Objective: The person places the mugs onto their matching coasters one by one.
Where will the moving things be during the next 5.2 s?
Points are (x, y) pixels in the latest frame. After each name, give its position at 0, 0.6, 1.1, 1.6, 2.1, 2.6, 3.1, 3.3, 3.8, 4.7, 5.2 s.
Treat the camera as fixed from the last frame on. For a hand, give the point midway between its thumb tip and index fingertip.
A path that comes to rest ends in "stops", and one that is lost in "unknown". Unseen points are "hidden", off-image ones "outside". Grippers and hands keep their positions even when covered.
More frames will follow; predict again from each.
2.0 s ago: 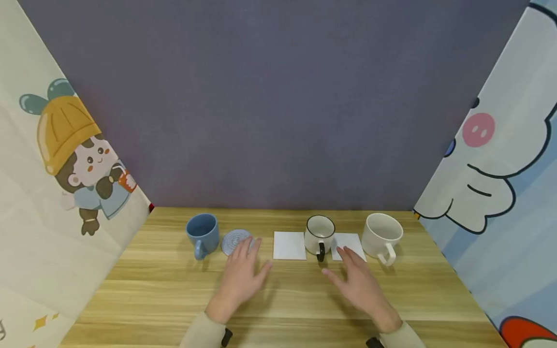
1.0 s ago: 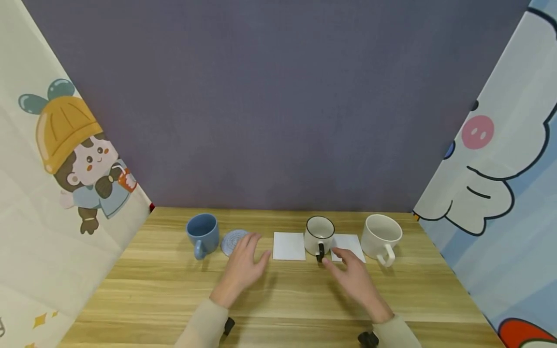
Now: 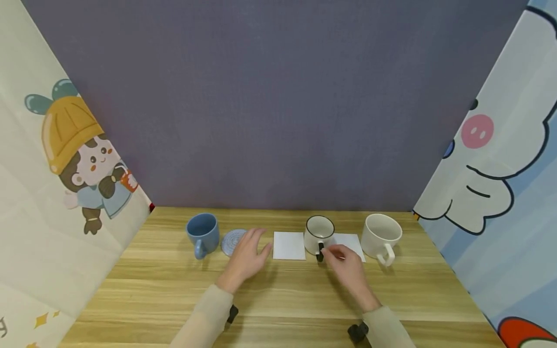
left hand: (271, 239) (274, 236) (276, 234) (282, 234) (282, 236) (283, 241) (283, 246) stops

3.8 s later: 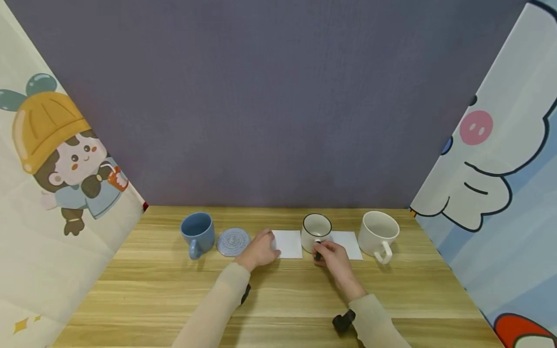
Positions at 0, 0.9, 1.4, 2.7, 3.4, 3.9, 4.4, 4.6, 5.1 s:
white mug with black rim and handle: (316, 233) (316, 233) (317, 232) (309, 227) (305, 227) (301, 228) (297, 229) stops
right hand: (317, 249) (317, 249) (316, 247) (309, 243) (304, 243) (301, 244) (297, 245) (295, 245) (292, 247)

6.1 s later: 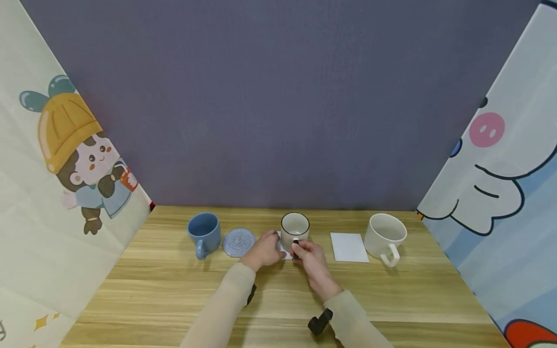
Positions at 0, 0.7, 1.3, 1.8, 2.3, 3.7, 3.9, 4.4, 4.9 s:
left hand: (285, 249) (285, 250) (285, 252) (283, 256) (279, 261) stops
right hand: (294, 248) (292, 248) (302, 250) (314, 255) (325, 264) (382, 263) (392, 263) (401, 267) (404, 273)

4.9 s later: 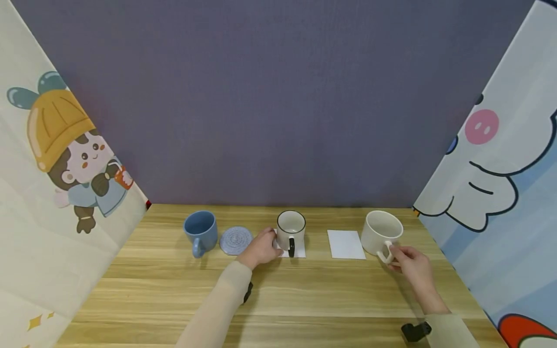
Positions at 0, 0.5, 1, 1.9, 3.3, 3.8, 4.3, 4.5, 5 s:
left hand: (282, 248) (283, 248) (282, 248) (279, 243) (321, 219) (331, 216) (342, 216) (345, 215) (347, 220)

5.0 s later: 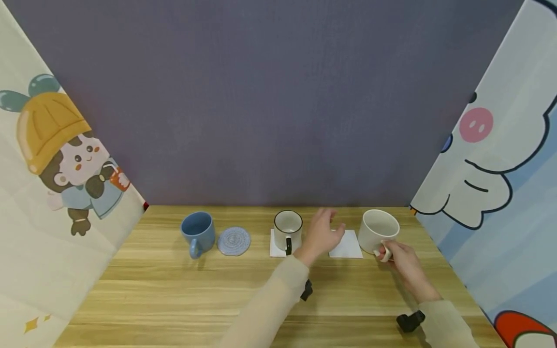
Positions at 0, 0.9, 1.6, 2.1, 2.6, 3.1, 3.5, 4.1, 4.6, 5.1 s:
large cream mug: (379, 231) (378, 231) (378, 231) (379, 231) (378, 231) (379, 230) (378, 230) (375, 229) (372, 226) (367, 224)
left hand: (344, 220) (339, 237) (335, 247) stops
right hand: (386, 248) (386, 248) (386, 248) (386, 249) (386, 247) (385, 244) (384, 244) (382, 243) (378, 240) (372, 241)

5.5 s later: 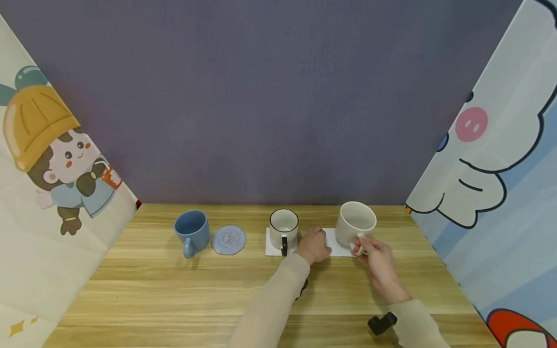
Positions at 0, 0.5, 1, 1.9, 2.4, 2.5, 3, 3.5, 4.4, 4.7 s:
large cream mug: (356, 224) (351, 226) (346, 227) stops
left hand: (330, 247) (330, 249) (330, 245) (329, 248) (324, 254) (324, 253) (326, 251) (322, 249) (312, 235) (304, 230)
right hand: (361, 240) (355, 241) (350, 242) stops

